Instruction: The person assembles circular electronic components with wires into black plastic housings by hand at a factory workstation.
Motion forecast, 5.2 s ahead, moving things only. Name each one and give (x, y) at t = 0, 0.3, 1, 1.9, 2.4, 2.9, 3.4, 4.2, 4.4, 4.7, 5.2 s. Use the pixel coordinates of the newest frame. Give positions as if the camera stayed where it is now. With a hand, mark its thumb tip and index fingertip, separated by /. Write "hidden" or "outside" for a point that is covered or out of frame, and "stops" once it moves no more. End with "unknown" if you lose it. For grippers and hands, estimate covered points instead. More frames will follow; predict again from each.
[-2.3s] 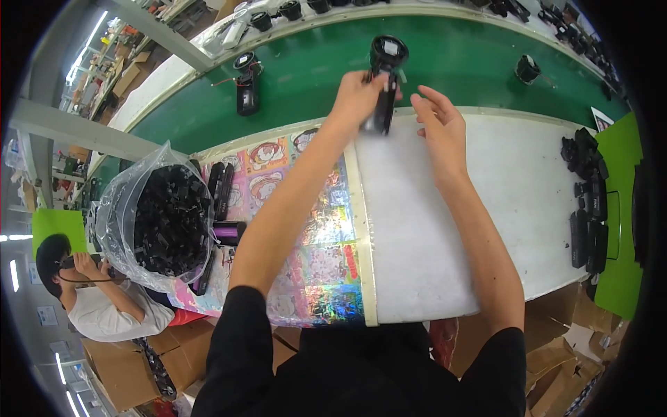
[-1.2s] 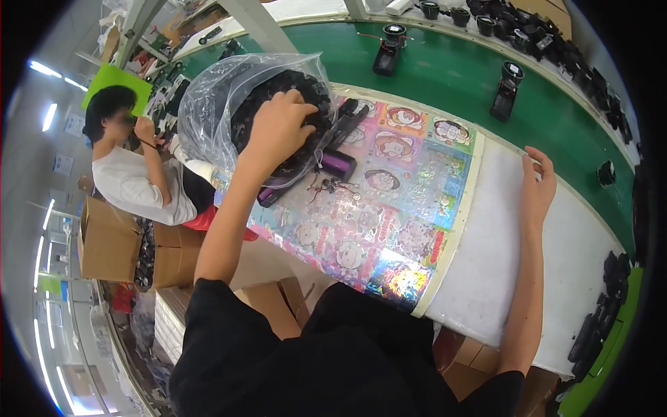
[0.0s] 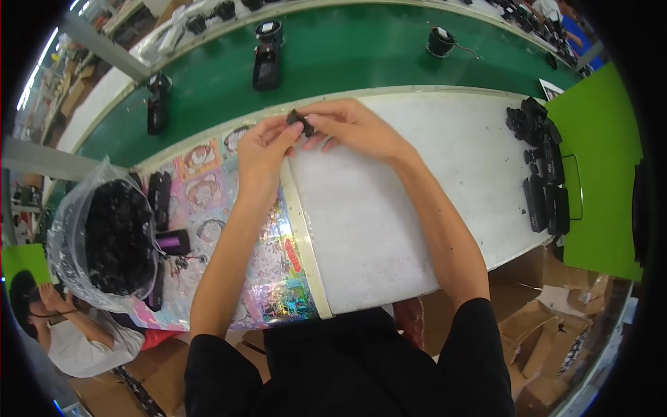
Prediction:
small black plastic hinge cover: (300, 123) (312, 131) hidden (342, 99) (342, 113) (339, 120) (346, 97) (328, 132) (323, 132) (322, 115) (453, 115)
round black fan head with wires: (440, 42) (440, 42) (443, 40) (315, 134) (315, 138) (317, 145) (313, 161) (311, 173) (311, 178) (322, 161) (470, 135)
left hand: (297, 126)/(295, 118) (302, 133)/(303, 119) (307, 124)/(316, 121) (304, 138)/(310, 117) (307, 143)/(309, 115) (307, 143)/(312, 119) (323, 161)/(322, 135) (313, 146)/(326, 145) (307, 145)/(324, 149) (295, 126)/(321, 132) (370, 182)/(361, 184)
right hand: (309, 117)/(293, 117) (308, 130)/(298, 117) (427, 41)/(458, 41) (316, 151)/(317, 108) (329, 154)/(320, 133) (326, 162)/(317, 139) (339, 131)/(336, 115) (325, 138)/(317, 116) (320, 137)/(315, 126) (329, 125)/(334, 101) (454, 138)/(463, 113)

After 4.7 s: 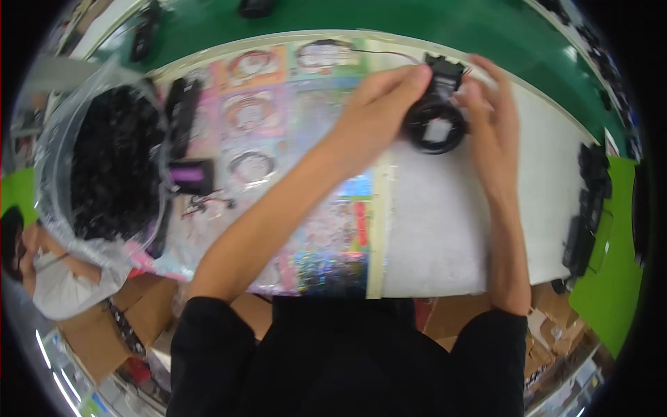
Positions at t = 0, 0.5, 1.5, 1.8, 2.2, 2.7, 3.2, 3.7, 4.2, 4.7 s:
small black plastic hinge cover: (444, 69) (550, 131) (541, 147) stops
round black fan head with wires: (435, 123) (562, 161) (542, 181) stops
left hand: (421, 68)/(441, 88) (479, 171)/(464, 165) outside outside outside/(510, 414) (537, 129)/(528, 135) (410, 27)/(401, 53) (420, 16)/(406, 42) (398, 314)/(393, 306) (345, 139)/(344, 137)
right hand: (459, 87)/(463, 60) (545, 153)/(559, 133) (200, 121)/(178, 122) (195, 162)/(186, 155) (193, 178)/(190, 167) (218, 65)/(221, 58) (267, 2)/(272, 2) (529, 189)/(527, 181) (486, 267)/(493, 252) (486, 256)/(490, 252)

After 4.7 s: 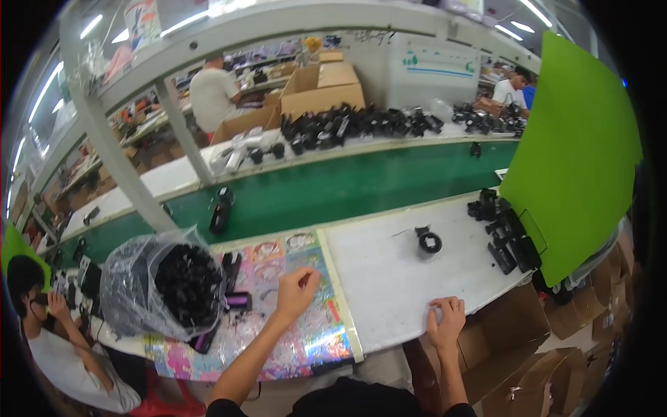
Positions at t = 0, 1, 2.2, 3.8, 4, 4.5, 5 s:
left hand: (316, 275)/(316, 276) (330, 269)/(333, 261) (347, 314)/(351, 306) (346, 319)/(347, 315) stops
right hand: (435, 311)/(435, 306) (346, 283)/(327, 266) (349, 334)/(361, 330) (350, 341)/(358, 335) stops

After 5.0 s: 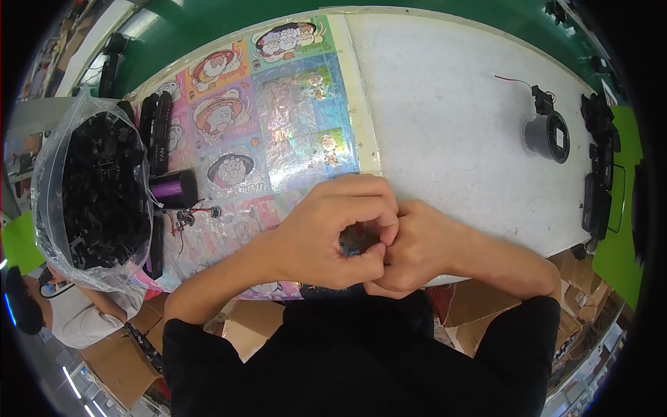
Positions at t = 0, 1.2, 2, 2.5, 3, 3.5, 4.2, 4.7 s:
small black plastic hinge cover: (543, 98) (543, 98) (543, 98) (543, 98) (542, 99) (541, 99) (382, 113) (385, 154)
round black fan head with wires: (547, 136) (547, 136) (547, 136) (547, 136) (547, 136) (546, 136) (423, 74) (424, 110)
black plastic handle housing: (555, 10) (555, 10) (555, 10) outside (421, 63) (337, 163) (345, 177) (348, 183)
left hand: (371, 247)/(376, 238) (375, 247)/(378, 238) (362, 215)/(357, 204) (336, 180)/(328, 183) (300, 86)/(380, 106) (311, 91)/(373, 92) (347, 122)/(385, 107) (391, 182)/(388, 150)
right hand: (372, 270)/(393, 263) (374, 270)/(394, 263) (454, 159)/(484, 191) outside/(544, 2) (506, 103)/(469, 27) (546, 126)/(550, 123) (454, 42)/(394, 32) (415, 105)/(377, 44)

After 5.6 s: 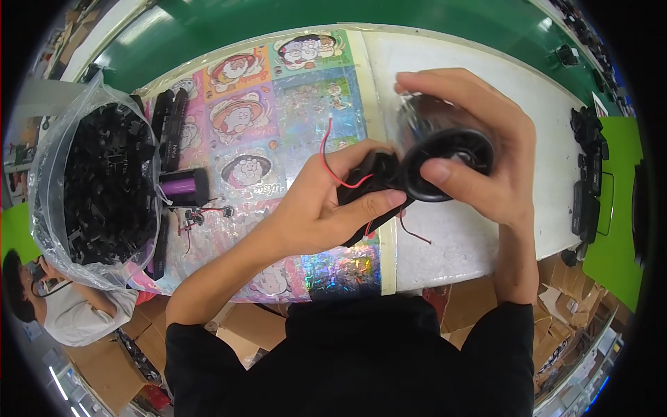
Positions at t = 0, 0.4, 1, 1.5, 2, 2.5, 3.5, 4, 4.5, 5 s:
small black plastic hinge cover: (388, 172) (398, 179) (412, 164) (315, 72) hidden hidden hidden hidden hidden hidden
round black fan head with wires: (445, 153) (452, 170) (461, 149) (293, 29) outside outside outside outside outside hidden
black plastic handle housing: (367, 196) (374, 205) (370, 198) (322, 134) outside outside outside stops
small black plastic hinge cover: hidden hidden hidden hidden hidden hidden (354, 100) (403, 68) (409, 72) (418, 77)
round black fan head with wires: (567, 55) (567, 55) (567, 55) (567, 55) (567, 55) (567, 55) (567, 55) (567, 55) (544, 32) (368, 122)
left hand: (404, 199)/(401, 169) (403, 211)/(408, 172) (411, 199)/(404, 180) (321, 76)/(340, 73) (350, 112)/(351, 93) (395, 120)/(395, 120) (330, 90)/(354, 90) (351, 114)/(358, 98) (367, 120)/(375, 118) (381, 138)/(368, 88)
right hand: (438, 176)/(411, 82) (445, 200)/(421, 97) (458, 153)/(438, 75) (346, 185)/(348, 154) outside/(381, 0) outside (382, 122)/(371, 102) (436, 77)/(421, 77) (527, 22)/(548, 35) (373, 164)/(376, 78)

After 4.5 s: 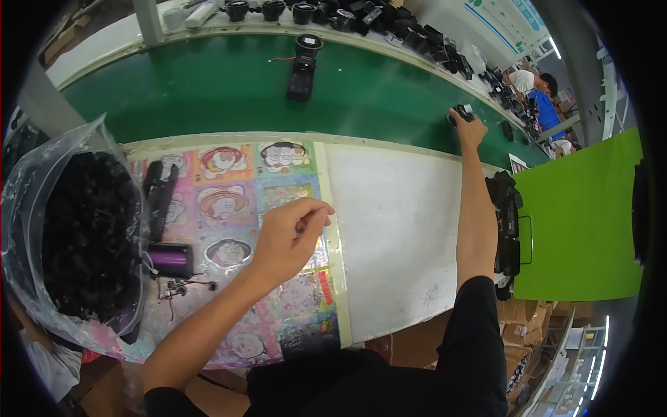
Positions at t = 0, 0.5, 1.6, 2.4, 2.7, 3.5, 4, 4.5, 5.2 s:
small black plastic hinge cover: (355, 178) (365, 187) (374, 207) (373, 235) (364, 245) (361, 224) (367, 212) (372, 235) (348, 237)
round black fan head with wires: (462, 115) (326, 231) (353, 238) (359, 242) (354, 241) (350, 244) (350, 247) (352, 251) (356, 258)
left hand: (322, 214)/(327, 212) (339, 230)/(325, 191) (340, 255)/(327, 195) (346, 247)/(323, 191) (337, 240)/(317, 196) (335, 260)/(314, 197) (332, 264)/(322, 203) (334, 259)/(327, 204) (344, 260)/(344, 228)
right hand: (448, 108)/(466, 115) (330, 247)/(337, 188) (352, 248)/(355, 223) (354, 238)/(351, 230) (344, 248)/(348, 243) (348, 260)/(342, 240) (350, 251)/(350, 241) (368, 238)/(369, 207) (349, 254)/(348, 216)

